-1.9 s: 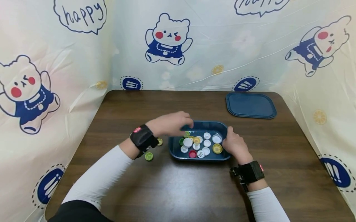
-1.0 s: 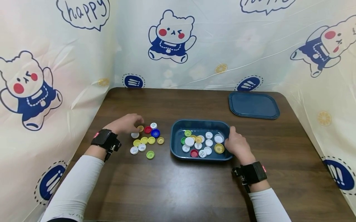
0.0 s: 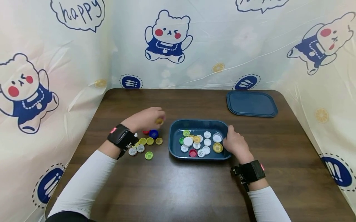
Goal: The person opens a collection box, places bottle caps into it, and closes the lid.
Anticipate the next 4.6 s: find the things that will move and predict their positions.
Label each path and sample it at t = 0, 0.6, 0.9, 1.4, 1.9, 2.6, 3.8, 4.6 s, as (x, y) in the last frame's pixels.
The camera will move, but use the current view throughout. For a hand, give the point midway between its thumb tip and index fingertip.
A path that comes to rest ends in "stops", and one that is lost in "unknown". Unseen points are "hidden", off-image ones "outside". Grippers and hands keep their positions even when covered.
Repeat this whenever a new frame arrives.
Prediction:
gold bottle cap: (159, 121) (191, 136) (207, 143) (204, 144) stops
white bottle cap: (152, 126) (152, 126) (152, 126) (152, 126) (152, 126) (153, 126) (182, 133) (179, 134)
left hand: (157, 125) (198, 142) (201, 144) (169, 119) (150, 125) (150, 128) (178, 137) (158, 125)

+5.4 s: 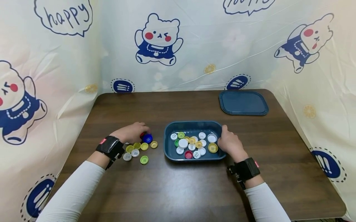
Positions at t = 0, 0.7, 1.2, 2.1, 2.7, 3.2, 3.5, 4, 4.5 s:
red bottle cap: (143, 134) (140, 133) (144, 128) (203, 138) stops
white bottle cap: (127, 140) (127, 140) (127, 140) (127, 140) (127, 140) (127, 140) (127, 140) (137, 132) (171, 140)
left hand: (140, 138) (136, 136) (140, 132) (198, 140) (189, 131) (134, 133) (123, 143) (134, 135) (168, 144)

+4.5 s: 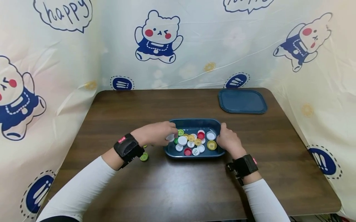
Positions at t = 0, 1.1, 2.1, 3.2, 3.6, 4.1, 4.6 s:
white bottle cap: (170, 138) (172, 151) stops
yellow bottle cap: (129, 146) (129, 146) (128, 144) (180, 153) stops
left hand: (167, 142) (137, 138) (125, 147) (170, 142) (137, 134) (142, 135) (147, 138)

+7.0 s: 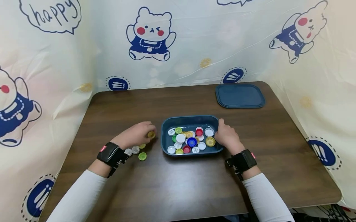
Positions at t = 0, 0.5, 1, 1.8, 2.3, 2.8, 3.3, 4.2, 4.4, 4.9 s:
gold bottle cap: (151, 134) (173, 131) (171, 136) (167, 143) (167, 143) hidden hidden hidden hidden hidden
yellow bottle cap: (142, 146) hidden hidden (139, 144) (151, 133) (172, 138) (169, 142) stops
yellow bottle cap: hidden hidden hidden hidden hidden hidden hidden (142, 133) (159, 134) (178, 147)
left hand: (149, 138) (170, 135) (169, 139) (135, 145) (148, 136) (169, 142) (148, 131) (140, 135) (159, 137) (177, 145)

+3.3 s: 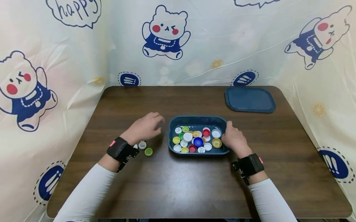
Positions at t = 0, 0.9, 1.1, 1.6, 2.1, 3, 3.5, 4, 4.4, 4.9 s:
yellow bottle cap: hidden (151, 129) (168, 132) (185, 145) stops
white bottle cap: (135, 147) (135, 147) (135, 147) (135, 147) (135, 147) (134, 145) (160, 131) (182, 128) (185, 128) (185, 128)
left hand: (157, 127) (150, 131) (168, 135) (185, 144) (150, 133) (130, 146) (157, 134) (179, 131) (175, 127) (145, 137)

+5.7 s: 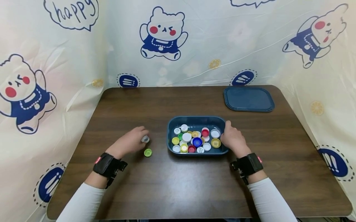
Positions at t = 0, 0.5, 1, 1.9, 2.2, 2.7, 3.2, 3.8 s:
white bottle cap: (146, 139) (176, 128) (176, 132) stops
green bottle cap: (148, 152) hidden hidden (148, 152) (148, 152) (152, 145) (191, 128) (196, 130)
left hand: (143, 141) (173, 131) (173, 132) (145, 155) (146, 155) (151, 147) (187, 132) (185, 125)

